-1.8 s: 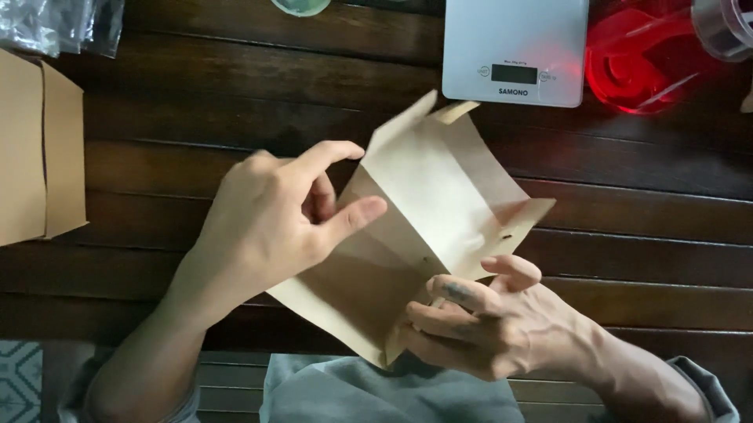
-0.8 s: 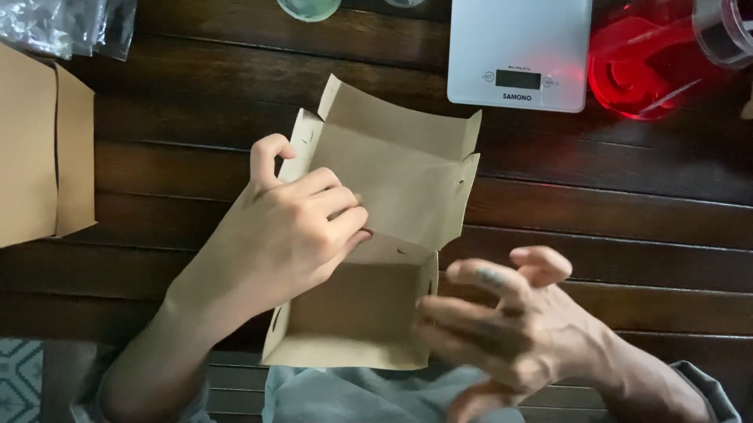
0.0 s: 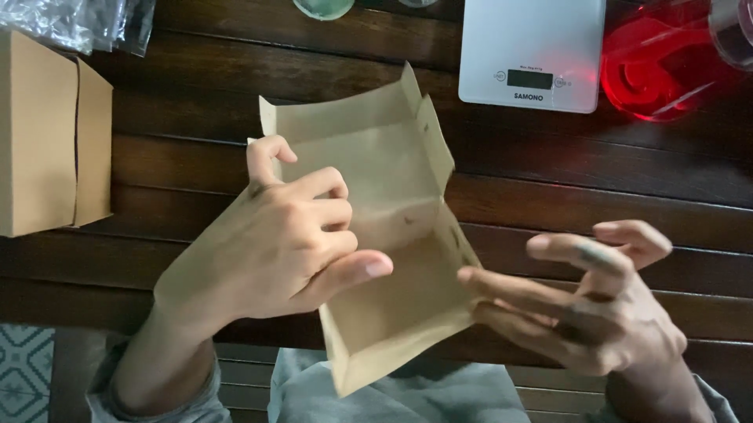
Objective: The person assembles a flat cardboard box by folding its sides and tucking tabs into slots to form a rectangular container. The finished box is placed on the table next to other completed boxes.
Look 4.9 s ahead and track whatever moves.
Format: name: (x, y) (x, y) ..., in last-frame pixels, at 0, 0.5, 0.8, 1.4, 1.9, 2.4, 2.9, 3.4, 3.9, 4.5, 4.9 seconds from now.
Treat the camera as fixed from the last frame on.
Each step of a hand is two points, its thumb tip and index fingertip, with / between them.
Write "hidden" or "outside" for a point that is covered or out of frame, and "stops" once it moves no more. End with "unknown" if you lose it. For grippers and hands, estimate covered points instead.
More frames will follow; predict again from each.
brown cardboard clamshell box: (376, 217) (374, 169) (377, 153) (391, 147) (395, 144) (413, 153) (418, 155) (422, 155) (426, 158) (430, 158) (435, 157)
left hand: (386, 265)/(317, 270) (372, 288)/(391, 273) (366, 230)/(402, 217) (386, 202)/(384, 196) (403, 211)/(418, 223) (423, 229)/(428, 237) (435, 229)/(436, 246) (442, 233)/(436, 247) (445, 241)/(448, 238) (442, 241)/(426, 260) (433, 240)/(431, 253)
right hand: (472, 310)/(468, 312) (528, 168)/(505, 178) (415, 334)/(442, 242) (488, 237)/(499, 233) (495, 217)/(490, 211) (483, 227)/(491, 233) (479, 227)/(486, 228) (482, 225)/(484, 233) (482, 220)/(474, 197) (479, 234)/(476, 238) (479, 235)/(476, 237)

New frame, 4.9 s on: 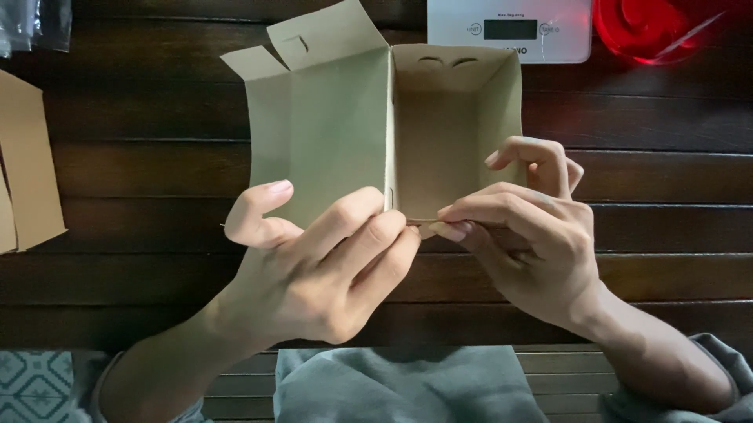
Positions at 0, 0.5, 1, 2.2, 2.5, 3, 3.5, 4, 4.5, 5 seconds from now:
brown cardboard clamshell box: (389, 132) (390, 130) (392, 128) (382, 129) (409, 135) (439, 117) (447, 117) (484, 126) (500, 129) (503, 127)
left hand: (388, 232)/(393, 245) (393, 231)/(399, 240) (389, 223)/(395, 243) (413, 230)/(366, 223) (364, 272)/(328, 192) (321, 229)/(325, 227) (339, 228)/(334, 205) (402, 257)/(417, 220) (393, 252)/(379, 219) (386, 241)/(420, 252)
right hand: (451, 217)/(449, 218) (445, 214)/(454, 217) (458, 202)/(449, 216) (437, 223)/(430, 222) (487, 201)/(480, 197) (486, 226)/(503, 172) (603, 242)/(555, 268) (441, 273)/(462, 250) (479, 230)/(471, 228) (480, 223)/(479, 227)

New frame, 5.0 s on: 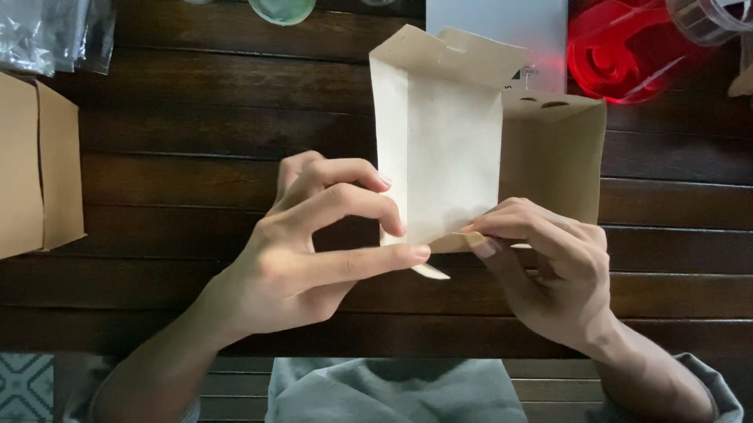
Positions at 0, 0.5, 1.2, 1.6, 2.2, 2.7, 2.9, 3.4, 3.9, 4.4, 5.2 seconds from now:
brown cardboard clamshell box: (494, 153) (497, 150) (497, 162) (491, 165) (484, 163) (487, 164) (489, 165) (489, 165) (487, 165) (485, 165) (486, 156)
left hand: (393, 248)/(424, 255) (388, 226)/(379, 222) (410, 242)/(429, 244) (404, 234)/(423, 241) (409, 241)/(419, 256) (402, 238)/(424, 258) (400, 237)/(426, 254) (401, 238)/(423, 252) (399, 246)/(429, 260) (423, 247)/(422, 246) (392, 235)/(380, 240)
right hand: (475, 235)/(474, 239) (463, 248)/(463, 241) (460, 272)/(439, 267) (449, 275)/(429, 273) (443, 277)/(427, 274) (447, 268)/(426, 266) (436, 259)/(433, 261) (451, 259)/(436, 257) (452, 261)/(445, 258) (456, 245)/(454, 231) (482, 265)/(471, 229)

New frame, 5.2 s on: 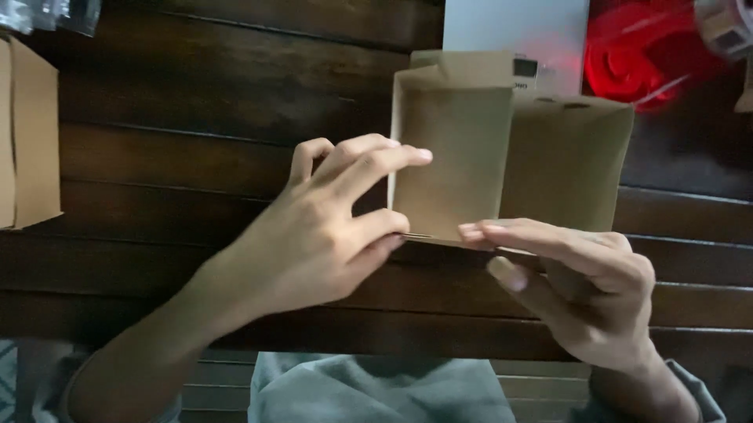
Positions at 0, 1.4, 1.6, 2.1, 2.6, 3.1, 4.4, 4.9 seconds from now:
brown cardboard clamshell box: (506, 155) (433, 185) (406, 211) (381, 252) (435, 219) (422, 200) (403, 167) (371, 133)
left hand: (401, 232)/(387, 237) (268, 145)/(305, 148) (238, 133)/(312, 108) (309, 118)/(319, 94) (373, 343)/(399, 252) (327, 262)/(319, 252) (441, 268)/(444, 249) (397, 213)/(408, 209)
right hand: (494, 268)/(486, 231) (566, 172)/(566, 133) (509, 225)/(497, 206) (445, 409)/(482, 343) (400, 347)/(430, 310) (439, 327)/(481, 216) (444, 260)/(453, 223) (474, 244)/(481, 230)

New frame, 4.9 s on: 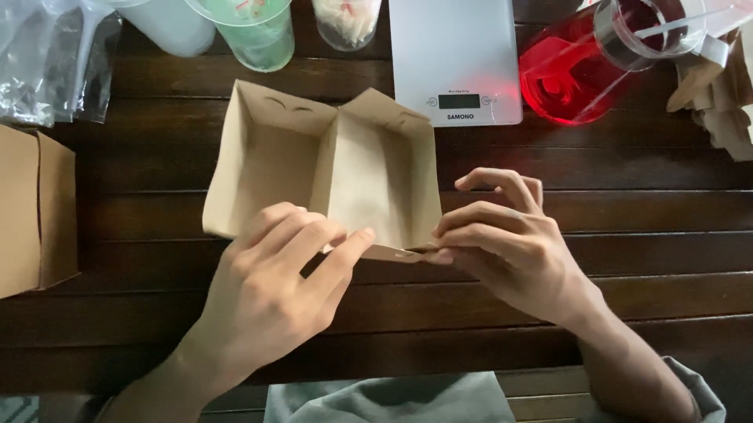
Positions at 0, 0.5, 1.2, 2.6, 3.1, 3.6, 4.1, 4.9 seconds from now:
brown cardboard clamshell box: (329, 174) (326, 180) (331, 175) (346, 163) (341, 180) (329, 181) (331, 177) (332, 173)
left hand: (358, 238)/(365, 234) (386, 256)/(393, 255) (384, 256)/(397, 264) (402, 266)/(403, 271) (391, 276)/(399, 271) (371, 286)/(384, 264) (403, 277)/(399, 262) (398, 270)/(396, 254)
right hand: (435, 259)/(440, 245) (446, 242)/(449, 238) (456, 222)/(454, 229) (429, 233)/(434, 239) (420, 237)/(422, 255) (406, 253)/(408, 262) (404, 248)/(411, 253) (406, 255)/(406, 257)

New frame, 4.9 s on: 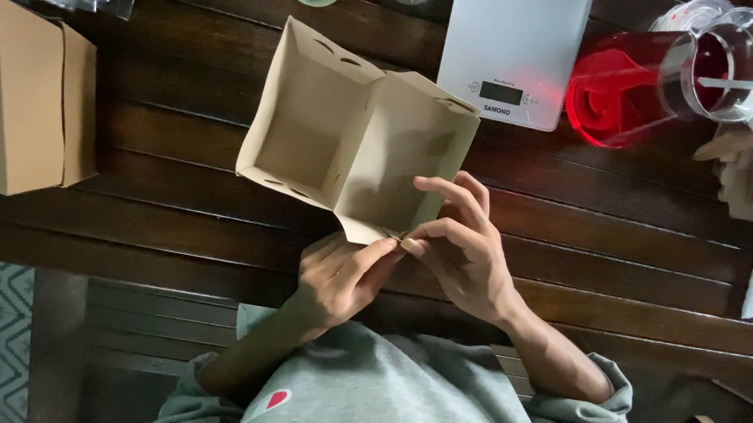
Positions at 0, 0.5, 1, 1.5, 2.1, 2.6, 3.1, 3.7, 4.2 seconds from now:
brown cardboard clamshell box: (359, 143) (352, 140) (360, 140) (360, 148) (353, 146) (355, 145) (346, 159) (335, 172) (332, 174)
left hand: (397, 249)/(400, 237) (380, 249)/(388, 233) (380, 240)/(381, 230) (393, 243)/(362, 243) (393, 246)/(398, 238) (399, 244)/(417, 242) (415, 246)/(424, 236) (408, 245)/(415, 247) (411, 319)/(409, 251)
right hand: (408, 239)/(407, 240) (404, 247)/(402, 240) (400, 247)/(401, 251) (396, 254)/(388, 256) (399, 249)/(391, 258) (407, 252)/(413, 256) (418, 254)/(419, 264) (415, 254)/(421, 268) (433, 257)/(434, 259)

